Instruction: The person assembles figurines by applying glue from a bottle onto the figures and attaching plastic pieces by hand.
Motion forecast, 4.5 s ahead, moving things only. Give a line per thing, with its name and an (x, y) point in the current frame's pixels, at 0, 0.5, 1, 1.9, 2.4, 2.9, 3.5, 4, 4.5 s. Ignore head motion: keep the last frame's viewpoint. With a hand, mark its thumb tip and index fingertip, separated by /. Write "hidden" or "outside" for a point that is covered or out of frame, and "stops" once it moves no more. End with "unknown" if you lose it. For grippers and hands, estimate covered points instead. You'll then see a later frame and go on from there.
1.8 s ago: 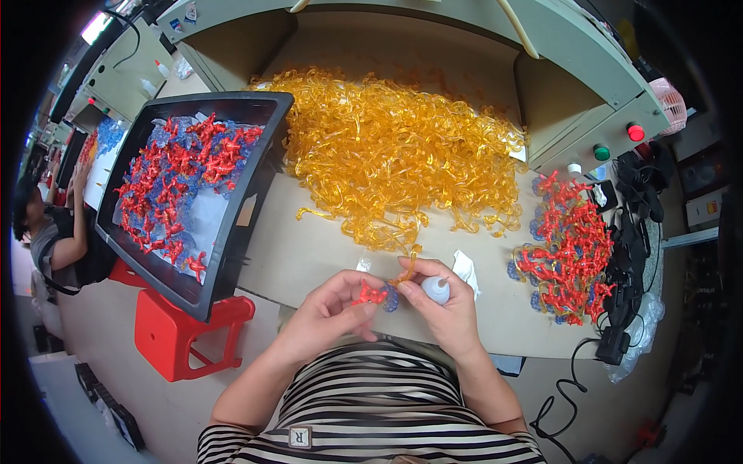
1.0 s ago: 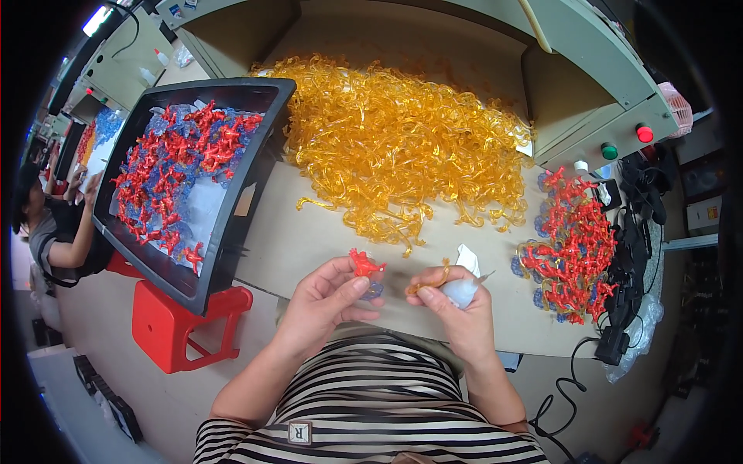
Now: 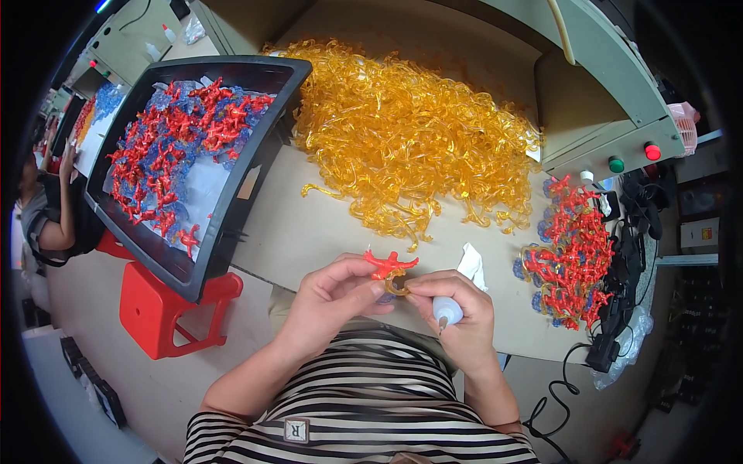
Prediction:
red figurine on blue base: (389, 271) (400, 265) (410, 267) (412, 271) (404, 272) (412, 273) (414, 270) (413, 263) (412, 257)
translucent yellow plastic piece: (397, 287) (392, 280) (403, 282) (397, 285) (400, 280) (409, 283) (410, 284) (404, 285) (398, 271)
small white glue bottle: (447, 310) (454, 302) (463, 292) (461, 300) (455, 307) (465, 294) (465, 297) (462, 294) (460, 288)
left hand: (377, 289)/(388, 274) (386, 282)/(395, 265) (396, 303)/(407, 269) (398, 299)/(409, 269) (395, 288)/(407, 275) (401, 296)/(413, 280) (403, 293)/(414, 276) unknown
right hand: (413, 303)/(418, 290) (417, 300)/(419, 282) (429, 294)/(429, 276) (430, 291)/(434, 280) (426, 301)/(428, 276) (429, 297)/(433, 280) (435, 292)/(435, 281) (431, 286)/(434, 271) (434, 282)/(431, 264)

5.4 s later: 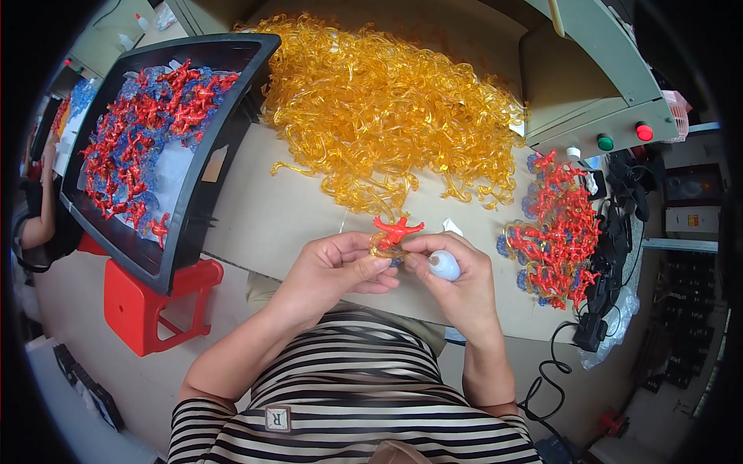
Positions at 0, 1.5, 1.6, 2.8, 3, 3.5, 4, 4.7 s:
red figurine on blue base: (395, 237) (392, 242) (392, 241) (383, 219) (384, 218) (386, 221) (382, 223) (371, 220)
translucent yellow plastic piece: (385, 248) (375, 251) (375, 250) (382, 230) (383, 230) (388, 235) (378, 236) (367, 233)
small white glue bottle: (443, 264) (426, 293) (427, 292) (441, 253) (438, 255) (432, 265) (421, 274) (393, 271)
left hand: (382, 259)/(393, 246) (385, 266)/(396, 245) (386, 267)/(397, 244) (362, 229)/(385, 228) (360, 228)/(385, 231) (367, 230)/(389, 232) (363, 241)/(381, 236) (352, 231)/(371, 231)
right hand: (413, 267)/(412, 249) (408, 263)/(417, 251) (409, 263)/(418, 251) (407, 252)/(404, 229) (406, 251)/(403, 225) (398, 261)/(402, 229) (392, 264)/(399, 236) (381, 266)/(390, 232)

